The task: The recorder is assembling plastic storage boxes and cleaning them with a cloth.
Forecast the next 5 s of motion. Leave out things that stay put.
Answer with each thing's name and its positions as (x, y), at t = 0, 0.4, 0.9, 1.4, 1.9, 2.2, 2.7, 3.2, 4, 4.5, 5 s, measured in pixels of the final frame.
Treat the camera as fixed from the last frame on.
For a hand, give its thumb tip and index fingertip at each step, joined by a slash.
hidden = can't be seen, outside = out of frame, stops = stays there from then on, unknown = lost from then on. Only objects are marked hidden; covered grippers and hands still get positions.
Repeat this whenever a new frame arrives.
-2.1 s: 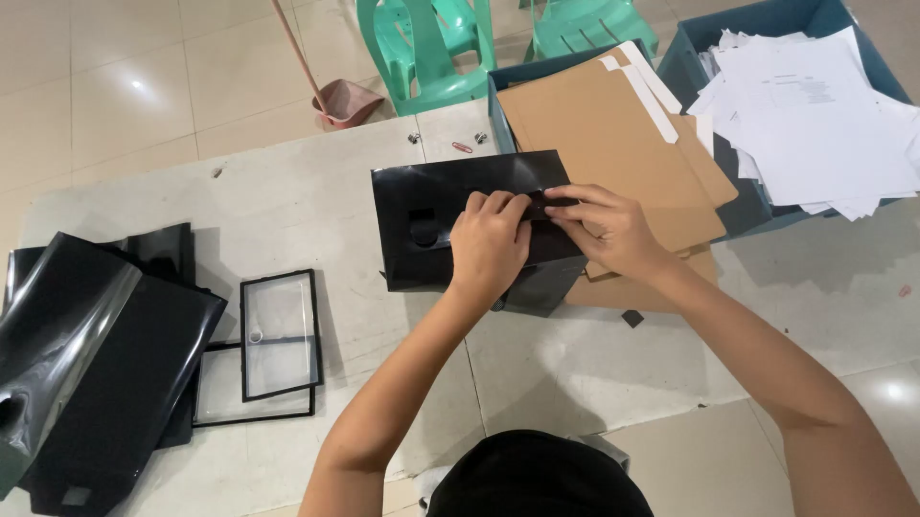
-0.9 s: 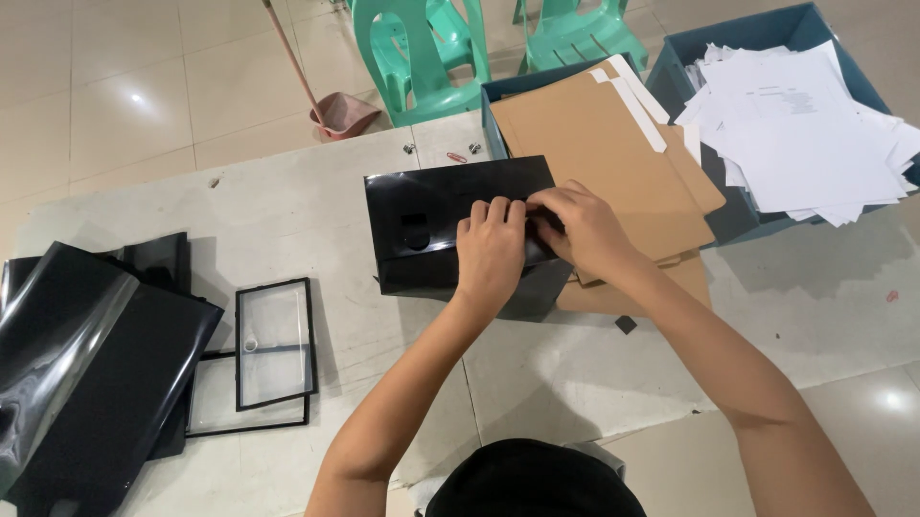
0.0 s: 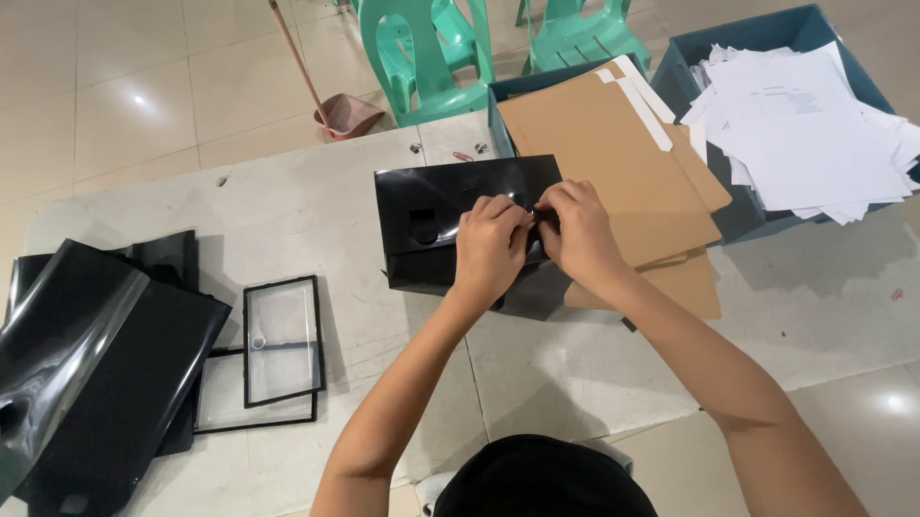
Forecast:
black plastic storage box: (470, 230) (469, 230) (474, 230) (482, 232) (482, 229) (467, 228) (421, 249) (410, 233) (403, 272) (410, 271) (364, 288)
left hand: (524, 226)/(527, 224) (521, 228)/(525, 224) (537, 233)/(528, 219) (544, 287)/(522, 208) (419, 222)/(369, 173) (380, 219)/(357, 180) (332, 229)/(305, 189) (300, 219)/(312, 211) (307, 262)/(325, 256) (293, 270)/(307, 295) (294, 258)/(297, 222)
right hand: (548, 224)/(543, 211) (549, 224)/(544, 207) (552, 239)/(555, 220) (553, 242)/(549, 234) (560, 243)/(581, 191) (557, 229)/(554, 187) (502, 252)/(499, 193) (522, 249)/(528, 215) (467, 250)/(474, 204) (509, 202)/(490, 223) (408, 331)/(417, 322)

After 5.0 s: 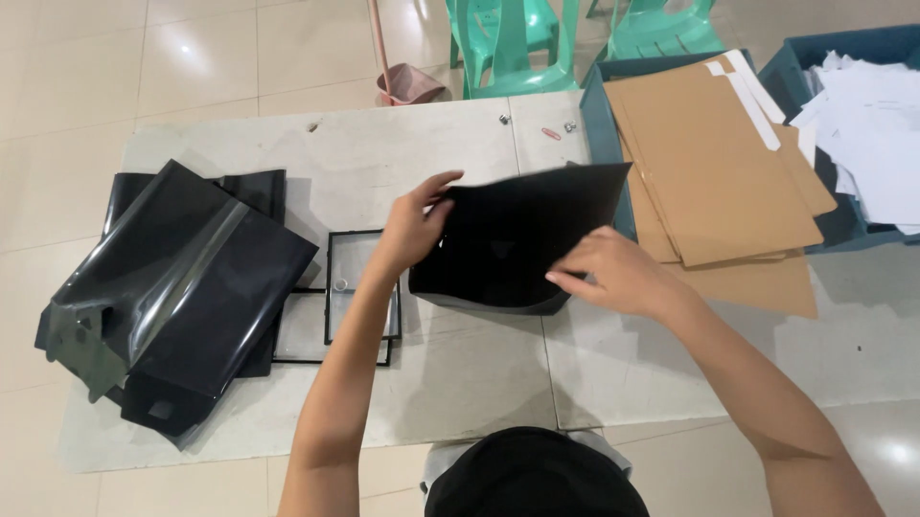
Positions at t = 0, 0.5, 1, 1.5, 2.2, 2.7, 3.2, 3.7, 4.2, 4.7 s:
black plastic storage box: (515, 240) (532, 235) (537, 267) (532, 265) (532, 264) (555, 265) (517, 233) (516, 224) (504, 208) (510, 212)
dark grey cloth: hidden hidden (553, 169) (553, 169) (553, 169) (553, 169) (565, 180) (574, 188) (581, 195) (578, 264)
left hand: (450, 204)/(458, 171) (456, 226)/(461, 196) (443, 235)/(444, 203) (426, 241)/(426, 208) (421, 231)/(420, 195) (453, 226)/(451, 187) (432, 224)/(442, 186) (428, 213)/(427, 180) (427, 206)/(427, 189) (435, 204)/(430, 196)
right hand: (555, 284)/(556, 279) (514, 267)/(521, 248) (487, 257)/(495, 239) (504, 285)/(509, 268) (518, 298)/(524, 282) (486, 266)/(495, 251) (552, 244)/(548, 219) (598, 252)/(595, 224) (573, 223)/(581, 196) (563, 269)/(576, 240)

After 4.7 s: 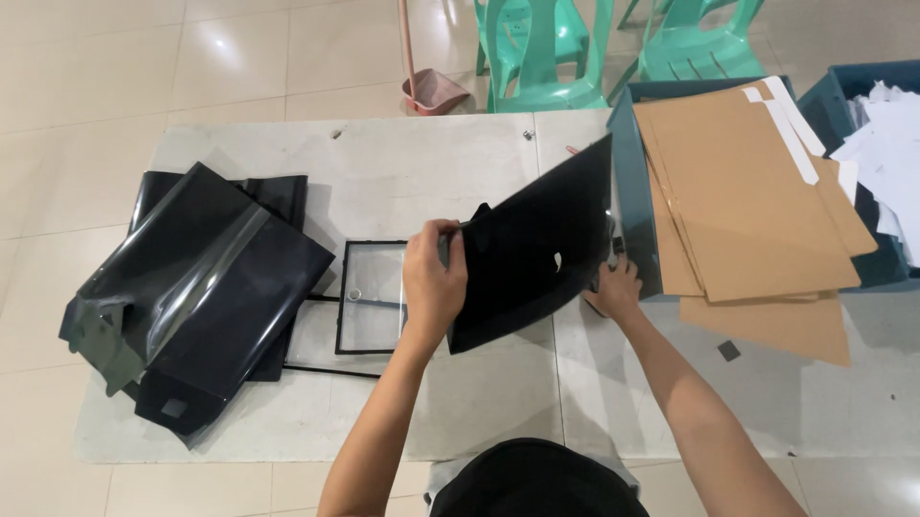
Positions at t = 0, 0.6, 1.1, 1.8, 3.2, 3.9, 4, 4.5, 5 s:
black plastic storage box: (535, 247) (521, 264) (535, 249) (538, 270) (491, 214) (512, 224) (505, 216) (519, 208) (537, 217)
dark grey cloth: (598, 287) (592, 174) (570, 263) hidden (461, 225) (465, 220) (466, 219) (498, 203) (500, 209)
left hand: (457, 235)/(452, 225) (423, 226)/(425, 224) (490, 275)/(489, 253) (527, 312)/(513, 281) (440, 208)/(451, 201) (450, 205)/(422, 148) (444, 205)/(424, 148) (438, 190)/(412, 146) (447, 191)/(447, 158)
right hand: (582, 290)/(597, 261) (585, 213)/(605, 184) (548, 246)/(552, 237) (505, 249)/(508, 250) (451, 209)/(453, 198) (469, 203)/(456, 199) (467, 166)/(452, 164) (486, 187)/(477, 183) (488, 174)/(480, 171)

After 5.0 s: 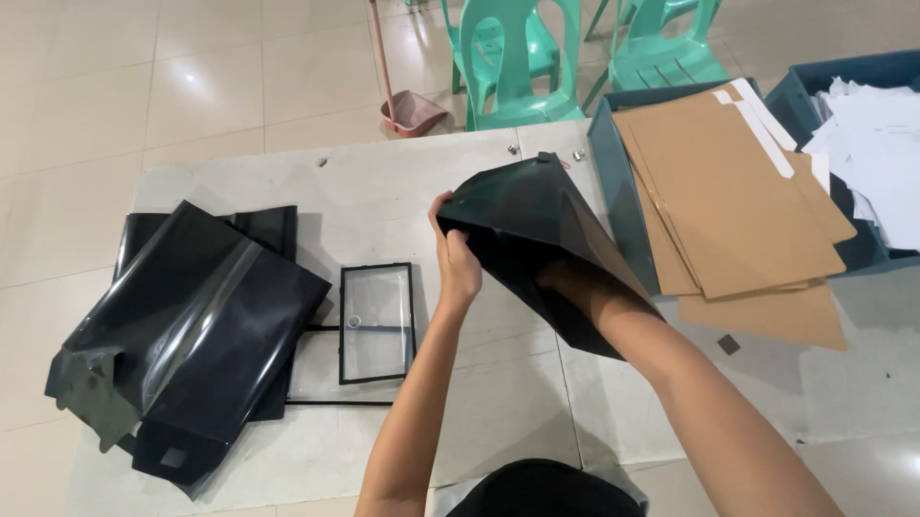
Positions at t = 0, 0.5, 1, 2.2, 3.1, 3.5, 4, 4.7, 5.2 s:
black plastic storage box: (543, 244) (525, 266) (495, 278) (482, 214) (512, 224) (508, 207) (543, 227) (492, 219) (480, 221)
dark grey cloth: (505, 238) (512, 248) (503, 282) (619, 264) (556, 316) (536, 332) (681, 201) (579, 308) (579, 308)
left hand: (455, 227)/(452, 193) (433, 198)/(419, 161) (385, 192)/(370, 182) (480, 268)/(490, 252) (492, 309)/(502, 300) (485, 297)/(490, 288) (454, 229)/(461, 215) (457, 295)/(406, 238) (495, 312)/(415, 273)
right hand: (488, 203)/(479, 199) (496, 221)/(486, 219) (543, 293)/(523, 270) (603, 240)/(615, 234) (542, 289)/(547, 274) (519, 305)/(508, 300) (712, 198)/(718, 188) (552, 240)/(574, 157) (536, 240)/(569, 146)

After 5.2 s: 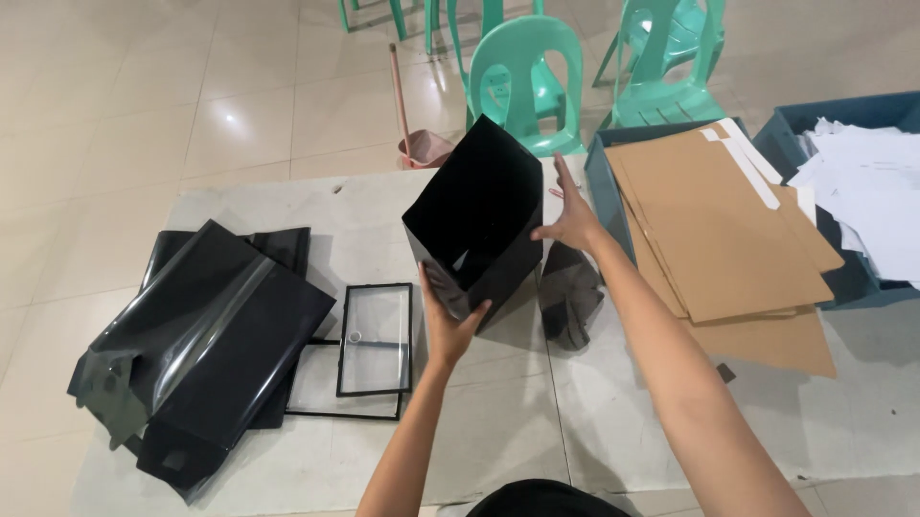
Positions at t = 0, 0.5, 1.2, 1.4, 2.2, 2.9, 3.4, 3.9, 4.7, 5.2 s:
black plastic storage box: (476, 218) (482, 228) (485, 218) (493, 217) (500, 217) (503, 209) (511, 217) (514, 218) (503, 233) (497, 227)
left hand: (488, 303)/(415, 264) (455, 292)/(446, 275) (459, 246)/(416, 212) (463, 271)/(428, 226) (449, 278)/(443, 268) (454, 287)/(443, 279) (451, 294)/(443, 293) (453, 297)/(445, 295) (463, 318)/(454, 309) (479, 316)/(454, 285)
right hand: (529, 238)/(561, 153) (505, 241)/(522, 190) (531, 255)/(552, 236) (532, 261)/(551, 245) (532, 279)/(549, 265) (532, 286)/(555, 286) (542, 286)/(557, 278) (547, 292)/(564, 271) (559, 303)/(565, 284) (542, 314)/(571, 251)

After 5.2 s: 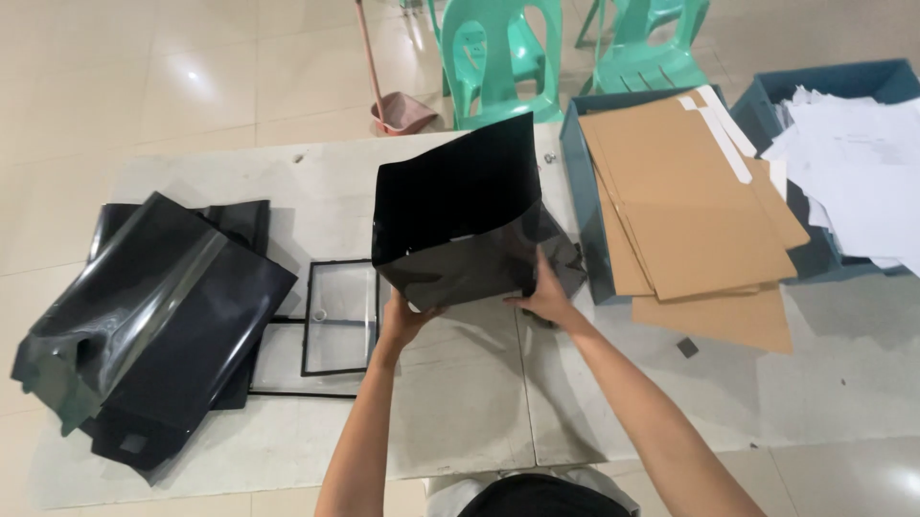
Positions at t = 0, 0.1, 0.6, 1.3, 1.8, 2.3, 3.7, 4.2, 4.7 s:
black plastic storage box: (460, 213) (461, 216) (452, 229) (481, 215) (462, 223) (472, 216) (445, 213) (450, 226) (510, 252)
dark grey cloth: (563, 266) (563, 266) (563, 266) (563, 266) (563, 266) (563, 266) (554, 258) (605, 315) (605, 315)
left hand: (441, 304)/(415, 272) (437, 306)/(411, 255) (435, 253)/(385, 210) (432, 285)/(419, 262) (427, 295)/(419, 295) (434, 303)/(422, 299) (410, 286)/(394, 266) (509, 245)/(495, 216) (534, 290)/(520, 246)
right hand: (505, 302)/(535, 238) (510, 293)/(551, 215) (514, 274)/(519, 257) (509, 274)/(536, 239) (503, 277)/(521, 270) (501, 284)/(531, 252) (552, 297)/(556, 282) (527, 283)/(551, 222) (556, 257)/(562, 237)

